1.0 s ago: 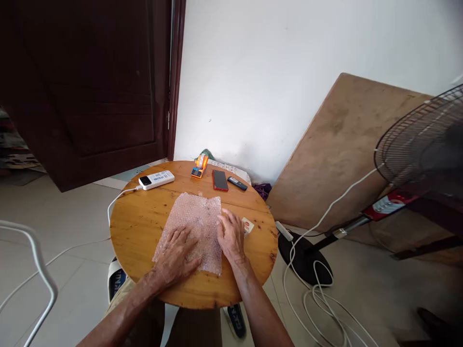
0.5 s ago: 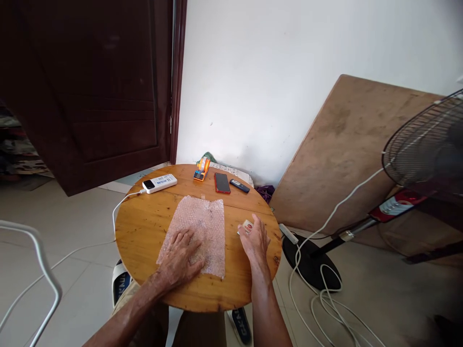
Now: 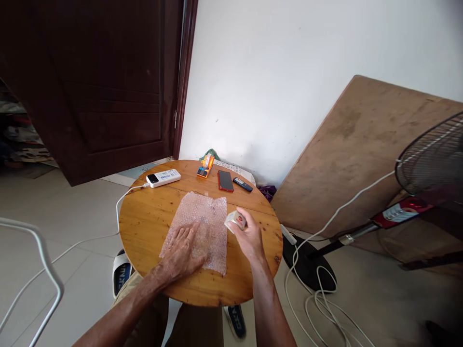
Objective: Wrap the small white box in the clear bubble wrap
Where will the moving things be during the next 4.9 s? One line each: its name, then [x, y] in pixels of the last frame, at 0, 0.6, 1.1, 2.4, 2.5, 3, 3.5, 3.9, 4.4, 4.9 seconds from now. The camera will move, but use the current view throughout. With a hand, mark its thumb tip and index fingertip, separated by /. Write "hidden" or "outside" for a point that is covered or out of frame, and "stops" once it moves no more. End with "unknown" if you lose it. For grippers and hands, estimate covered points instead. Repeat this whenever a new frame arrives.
small white box with red logo: [234, 222] [205, 226] [205, 228] [204, 226] [204, 226] [204, 226] [204, 226] [204, 226] [205, 225] [205, 221]
clear bubble wrap sheet: [200, 231] [200, 231] [200, 231] [200, 231] [200, 231] [200, 231] [201, 226] [202, 218] stops
left hand: [201, 254]/[201, 222] [192, 245]/[190, 218] [188, 242]/[189, 219] [187, 240]/[194, 231] [187, 239]/[194, 232] [189, 237]/[195, 234] [198, 248]/[200, 235] [195, 232]/[197, 237] [197, 230]/[200, 230] [195, 229]/[198, 231]
right hand: [231, 222]/[235, 209] [207, 235]/[207, 213] [206, 236]/[203, 216] [210, 270]/[205, 262] [209, 264]/[204, 264] [211, 273]/[204, 270] [218, 258]/[211, 263] [216, 243]/[215, 241] [213, 220]/[210, 215] [204, 227]/[202, 214]

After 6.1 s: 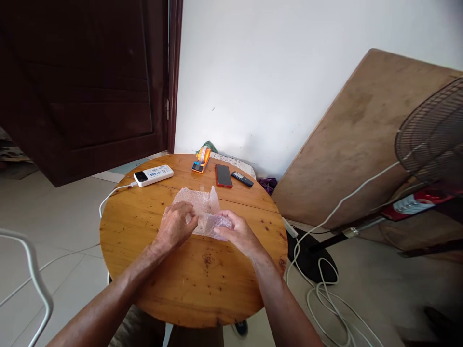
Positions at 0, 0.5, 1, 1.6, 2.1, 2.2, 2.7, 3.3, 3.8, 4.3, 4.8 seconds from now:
small white box with red logo: [200, 225] [198, 230] [198, 245] [199, 242] [196, 243] [195, 243] [195, 240] [195, 241] [199, 245] [202, 244] [203, 246]
clear bubble wrap sheet: [200, 214] [201, 220] [201, 235] [201, 234] [200, 229] [200, 229] [197, 229] [202, 228] [208, 231] stops
left hand: [194, 217]/[195, 221] [193, 222]/[193, 224] [192, 234]/[195, 230] [191, 234]/[197, 229] [190, 234]/[196, 225] [185, 233]/[189, 221] [165, 232]/[162, 225] [182, 234]/[181, 237] [191, 253]/[194, 254] [193, 246]/[195, 253] [194, 249]/[202, 248]
right hand: [215, 229]/[215, 219] [215, 223]/[213, 226] [220, 241]/[228, 251] [226, 240]/[225, 244] [199, 254]/[192, 242] [197, 254]/[191, 242] [198, 251]/[187, 238] [198, 251]/[189, 240] [211, 258]/[202, 232] [228, 248]/[232, 235] [221, 249]/[230, 230]

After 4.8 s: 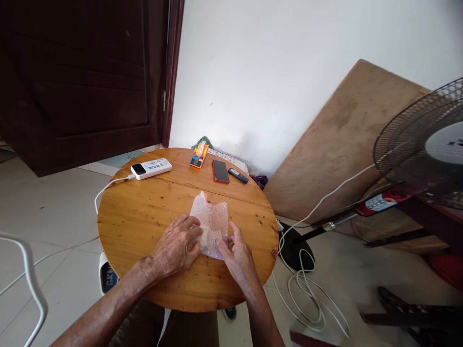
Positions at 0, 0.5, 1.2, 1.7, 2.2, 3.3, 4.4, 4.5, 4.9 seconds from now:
small white box with red logo: [204, 238] [203, 239] [200, 237] [199, 234] [200, 236] [200, 234] [198, 244] [197, 245] [200, 236]
clear bubble wrap sheet: [210, 227] [204, 224] [201, 222] [202, 225] [202, 223] [201, 221] [198, 243] [197, 244] [200, 234]
left hand: [196, 241]/[203, 240] [197, 241]/[205, 240] [195, 235]/[199, 219] [196, 236]/[199, 222] [196, 238]/[207, 220] [196, 237]/[206, 232] [185, 251]/[199, 230] [182, 250]/[200, 230] [197, 230]/[195, 231]
right hand: [220, 241]/[228, 223] [210, 230]/[215, 216] [203, 245]/[203, 219] [215, 239]/[216, 220] [212, 232]/[207, 216] [204, 206]/[207, 208] [202, 255]/[195, 245] [203, 254]/[194, 245] [206, 231]/[202, 227]

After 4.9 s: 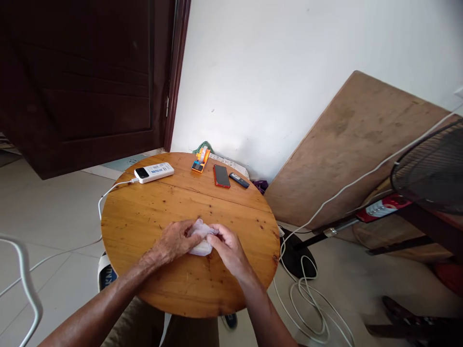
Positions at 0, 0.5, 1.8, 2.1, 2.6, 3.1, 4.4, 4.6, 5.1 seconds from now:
small white box with red logo: [201, 240] [200, 233] [200, 235] [198, 232] [199, 231] [196, 230] [200, 227] stops
clear bubble wrap sheet: [201, 238] [200, 232] [199, 233] [197, 230] [199, 231] [196, 230] [199, 229] stops
left hand: [198, 234]/[196, 235] [204, 232]/[195, 209] [203, 230]/[199, 205] [201, 225]/[196, 209] [198, 224]/[194, 210] [197, 222]/[196, 213] [191, 215]/[189, 210] [193, 218]/[191, 211] [199, 222]/[196, 215]
right hand: [207, 235]/[204, 231] [207, 220]/[202, 216] [204, 215]/[204, 209] [205, 220]/[202, 215] [206, 218]/[203, 212] [208, 236]/[196, 219] [221, 211]/[217, 208] [216, 216]/[213, 211] [206, 215]/[202, 217]

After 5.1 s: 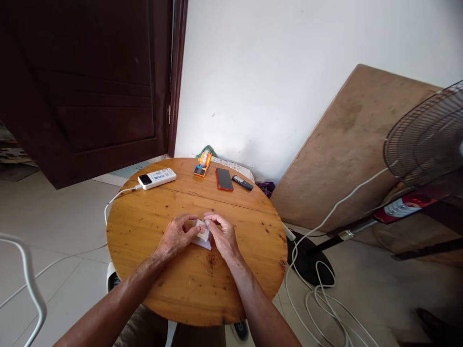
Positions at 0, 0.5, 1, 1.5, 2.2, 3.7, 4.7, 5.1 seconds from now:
small white box with red logo: [203, 232] [202, 233] [201, 232] [202, 232] [201, 234] [203, 237] [202, 244] [203, 242]
left hand: [201, 227]/[199, 219] [199, 226]/[197, 222] [196, 227]/[197, 220] [196, 227]/[197, 219] [198, 228]/[200, 220] [201, 238]/[202, 216] [200, 232]/[199, 210] [196, 229]/[200, 226]
right hand: [208, 220]/[204, 221] [208, 224]/[202, 227] [218, 222]/[212, 222] [209, 226]/[206, 219] [207, 229]/[200, 229] [209, 218]/[207, 217] [216, 191]/[213, 195] [222, 212]/[216, 214]

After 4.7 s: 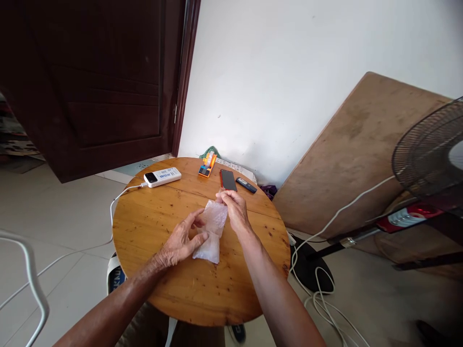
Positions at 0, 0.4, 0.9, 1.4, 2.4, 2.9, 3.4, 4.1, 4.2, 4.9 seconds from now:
small white box with red logo: [208, 245] [208, 243] [211, 244] [210, 240] [210, 240] [210, 240] [208, 236] [250, 242] [252, 243] [259, 243]
clear bubble wrap sheet: [211, 232] [210, 231] [213, 235] [212, 230] [206, 232] [200, 242] [201, 245] [201, 248] [201, 248] [203, 237]
left hand: [204, 233]/[204, 211] [200, 230]/[204, 227] [206, 231]/[206, 221] [193, 226]/[198, 224] [195, 217]/[193, 211] [190, 242]/[179, 257] unknown
right hand: [221, 193]/[218, 196] [227, 214]/[221, 216] [223, 228]/[222, 240] [232, 232]/[225, 227] [225, 247]/[224, 254] [225, 283]/[220, 289] [201, 240]/[193, 225] [252, 246]/[246, 225] [251, 246]/[248, 226] [224, 217]/[221, 208]

